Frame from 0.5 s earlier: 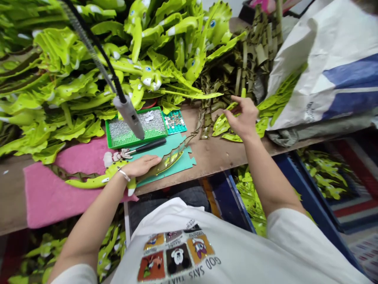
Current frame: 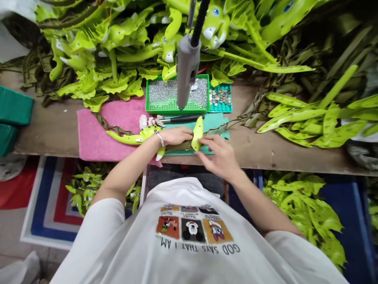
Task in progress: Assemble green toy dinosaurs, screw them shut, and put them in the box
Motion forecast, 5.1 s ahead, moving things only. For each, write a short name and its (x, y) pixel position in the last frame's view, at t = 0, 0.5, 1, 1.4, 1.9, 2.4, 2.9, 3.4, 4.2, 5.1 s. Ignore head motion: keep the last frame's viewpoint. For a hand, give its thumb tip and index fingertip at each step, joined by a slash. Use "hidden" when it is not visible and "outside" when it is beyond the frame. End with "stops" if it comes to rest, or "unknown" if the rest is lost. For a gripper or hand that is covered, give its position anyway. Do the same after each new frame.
green and olive toy dinosaur bow: (155, 136) (155, 137) (154, 136) (154, 136) (153, 137) (152, 140) (151, 124) (152, 117) (148, 123) (153, 147)
curved green plastic cover piece: (198, 133) (199, 145) (197, 146) (199, 145) (204, 141) (202, 143) (202, 131) (209, 128) (209, 130) (194, 148)
left hand: (192, 137)/(193, 143) (188, 142)/(196, 144) (192, 137)/(189, 145) (195, 154)/(190, 148) (196, 153)/(190, 147) (177, 147)/(184, 139) (182, 130)/(189, 114) (188, 124)/(188, 118) (206, 132)/(202, 130) (130, 150)/(134, 131)
right hand: (198, 151)/(193, 140) (201, 145)/(195, 141) (200, 149)/(196, 142) (199, 149)/(196, 141) (220, 133)/(220, 138) (217, 137)/(223, 136) (189, 136)/(183, 128) (192, 129)/(188, 121) (212, 133)/(211, 125) (203, 149)/(196, 138)

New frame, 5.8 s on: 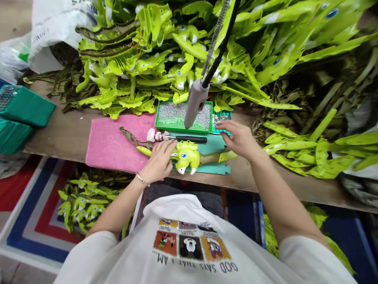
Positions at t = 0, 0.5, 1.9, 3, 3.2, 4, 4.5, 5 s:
handful of small silver screws: hidden (204, 119) (169, 157) (164, 164) (163, 165) (154, 164) (167, 171) (168, 172)
left hand: (170, 159)/(179, 142) (203, 139)/(202, 132) (166, 154)/(172, 148) (161, 164)/(165, 157) (161, 164)/(165, 157) (148, 163)/(154, 152) (164, 166)/(171, 159) (162, 166)/(170, 157)
right hand: (222, 134)/(212, 130) (202, 119)/(199, 121) (197, 153)/(199, 148) (179, 155)/(179, 155) (174, 159)/(174, 158) (161, 157)/(161, 156) (183, 167)/(185, 166) (184, 172)/(186, 176)

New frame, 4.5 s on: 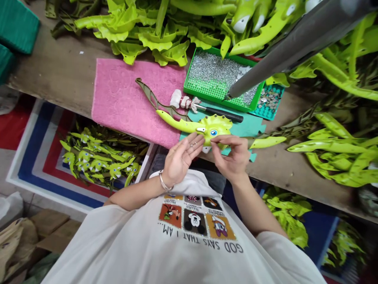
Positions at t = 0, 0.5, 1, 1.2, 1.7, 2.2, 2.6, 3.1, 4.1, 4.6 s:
gray electric screwdriver: (298, 43) (298, 43) (298, 43) (298, 43) (298, 43) (298, 43) (298, 43) (298, 43) (286, 47) (251, 35)
handful of small silver screws: (191, 146) (190, 146) (200, 146) (213, 149) (227, 147) (219, 140) (207, 103) hidden hidden hidden
left hand: (187, 139)/(198, 133) (185, 138)/(195, 130) (195, 137)/(208, 133) (213, 139)/(225, 136) (222, 137)/(238, 134) (214, 129)/(231, 124) (200, 90)/(210, 83) (133, 81)/(119, 59) (178, 125)/(165, 119) (190, 121)/(172, 116)
right hand: (211, 145)/(218, 144) (207, 150)/(210, 154) (209, 147)/(206, 148) (226, 149)/(225, 150) (258, 143)/(269, 145) (228, 140)/(231, 141) (220, 104)/(225, 100) (203, 107)/(206, 105) (249, 94)/(283, 77) (185, 73)/(201, 50)

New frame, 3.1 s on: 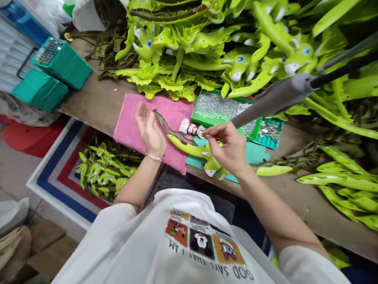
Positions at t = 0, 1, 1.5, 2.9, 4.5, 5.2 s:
gray electric screwdriver: (275, 99) (270, 101) (241, 95) (182, 114) (280, 148) hidden
left hand: (153, 114)/(146, 100) (185, 149)/(175, 142) (196, 146)/(181, 140) (194, 145)/(180, 139) unknown
right hand: (208, 137)/(210, 136) (243, 132)/(270, 122) (192, 116)/(205, 100) (149, 131)/(162, 130) (228, 142)/(234, 136) unknown

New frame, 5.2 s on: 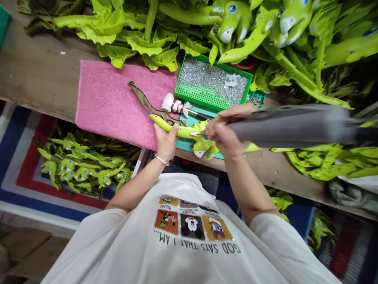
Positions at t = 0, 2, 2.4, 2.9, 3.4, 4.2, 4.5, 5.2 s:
green and olive toy dinosaur bow: (207, 137) (208, 135) (194, 132) (193, 132) (193, 133) (170, 126) (170, 126) (164, 123)
curved green plastic cover piece: (253, 148) hidden (242, 145) (231, 145) (236, 148) (217, 141) (217, 141) (213, 141)
gray electric screwdriver: hidden (313, 168) (369, 172) (308, 156) (358, 147) outside (362, 89) (297, 76)
left hand: (180, 121)/(165, 118) (199, 147)/(193, 143) (180, 149)/(180, 136) (213, 143)/(219, 135) (216, 143)/(219, 137) (233, 100)/(239, 106) (232, 81)/(242, 83) (190, 145)/(195, 129)

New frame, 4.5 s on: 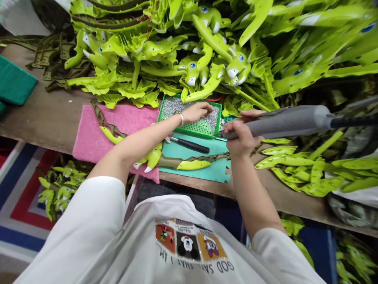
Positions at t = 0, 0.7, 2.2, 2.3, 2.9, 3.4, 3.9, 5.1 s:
curved green plastic cover piece: (194, 165) (194, 165) (188, 162) (189, 162) (195, 161) stops
gray electric screwdriver: (281, 124) (245, 111) hidden (210, 143) (250, 115) (249, 114) (278, 131) (265, 132)
left hand: (205, 113)/(214, 113) (175, 169)/(177, 154) (183, 164)/(180, 151) (183, 164)/(179, 150) (183, 164)/(179, 149) (183, 166)/(194, 155) (194, 164)/(199, 156) (190, 167)/(196, 157)
right hand: (237, 121)/(243, 117) (218, 109)/(222, 110) unknown

